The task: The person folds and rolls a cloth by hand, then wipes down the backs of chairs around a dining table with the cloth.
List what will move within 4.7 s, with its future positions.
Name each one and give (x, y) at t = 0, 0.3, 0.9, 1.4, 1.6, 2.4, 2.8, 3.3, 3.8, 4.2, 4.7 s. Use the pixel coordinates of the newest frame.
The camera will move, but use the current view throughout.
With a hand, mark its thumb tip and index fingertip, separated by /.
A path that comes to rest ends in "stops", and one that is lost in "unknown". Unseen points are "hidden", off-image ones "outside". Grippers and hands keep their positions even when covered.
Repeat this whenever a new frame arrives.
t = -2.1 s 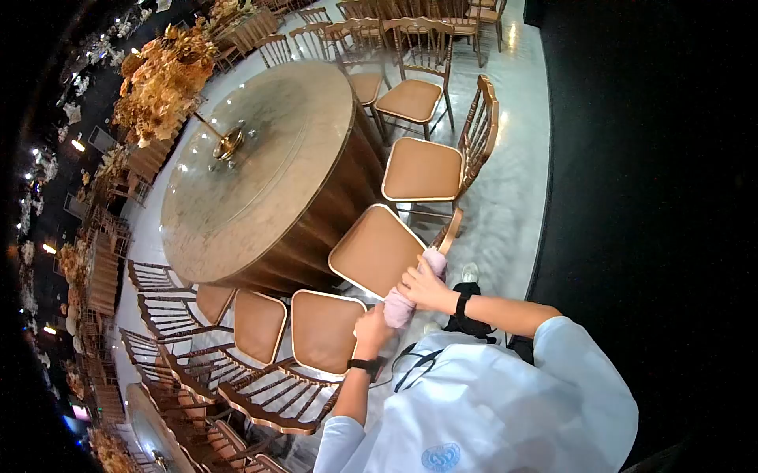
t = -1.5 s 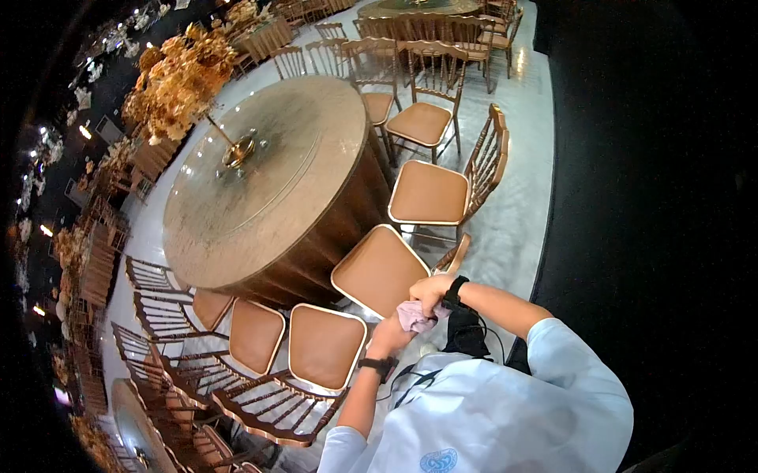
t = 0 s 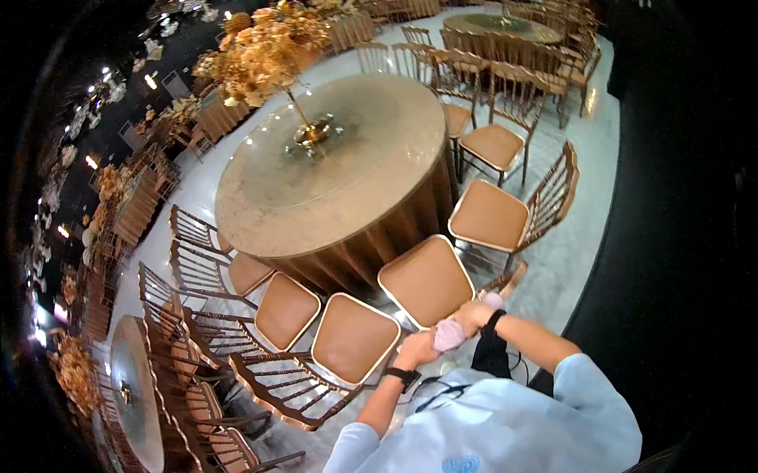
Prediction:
pale pink cloth: (451, 332) (454, 332) (455, 333) (454, 332) (451, 333) (454, 331) (452, 331) (461, 326) (483, 307) (499, 292) (500, 293)
left hand: (440, 348)/(435, 333) (445, 348)/(440, 334) (440, 347)/(435, 332) (446, 349)/(438, 328) (446, 353)/(444, 328) (439, 348)/(437, 328) (439, 347)/(436, 331) (453, 343)/(445, 323) (481, 323)/(470, 304) (492, 310)/(486, 300) (497, 316)/(491, 296)
right hand: (472, 331)/(466, 326) (472, 332)/(470, 327) (466, 330)/(462, 322) (470, 331)/(468, 326) (469, 331)/(465, 325) (470, 327)/(465, 323) (470, 330)/(466, 324) (478, 325)/(470, 313) (500, 305)/(490, 294) (513, 289)/(503, 279) (512, 295)/(502, 283)

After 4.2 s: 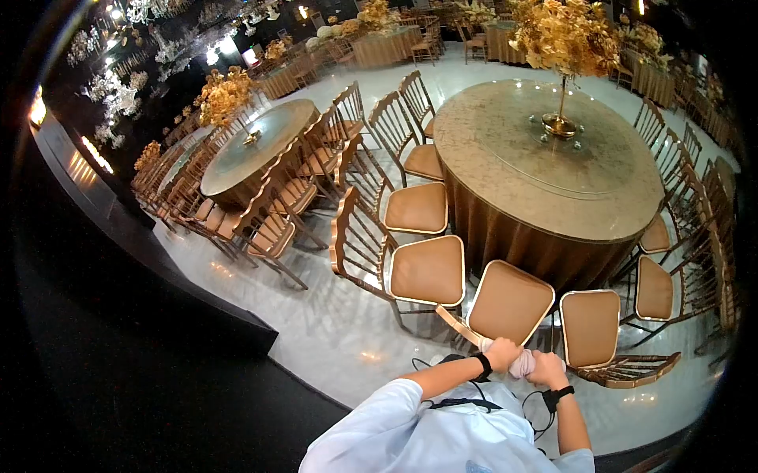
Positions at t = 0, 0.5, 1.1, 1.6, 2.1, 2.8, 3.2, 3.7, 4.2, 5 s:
pale pink cloth: (522, 363) (522, 364) (523, 365) (517, 360) stops
left hand: (504, 364)/(512, 355) (500, 372)/(517, 359) (505, 371)/(521, 360) (495, 359)/(502, 350) (490, 361)/(493, 346) (495, 356)/(492, 344) (499, 354)/(511, 342) (496, 359)/(505, 347) (496, 359)/(503, 349) (488, 358)/(497, 343)

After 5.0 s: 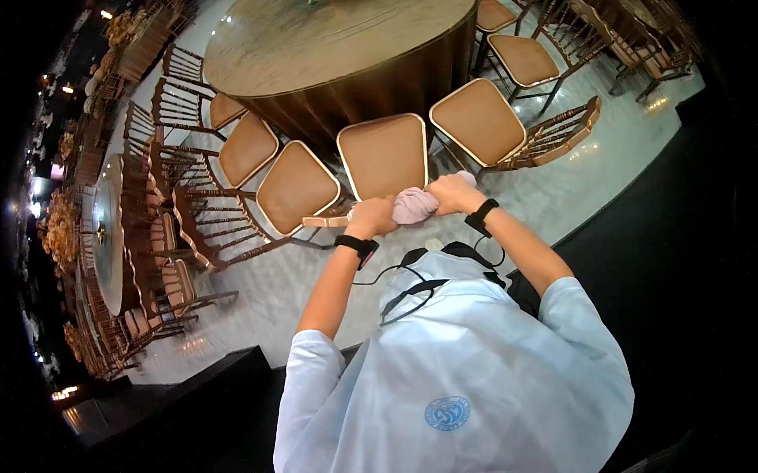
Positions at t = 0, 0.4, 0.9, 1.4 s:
pale pink cloth: (416, 205) (396, 211) stops
left hand: (392, 224)/(389, 205) (369, 221)/(371, 201) (379, 234)/(385, 215) (370, 224)/(371, 214)
right hand: (438, 211)/(433, 199) (421, 214)/(416, 201) (425, 217)/(426, 206) (421, 214)/(419, 207)

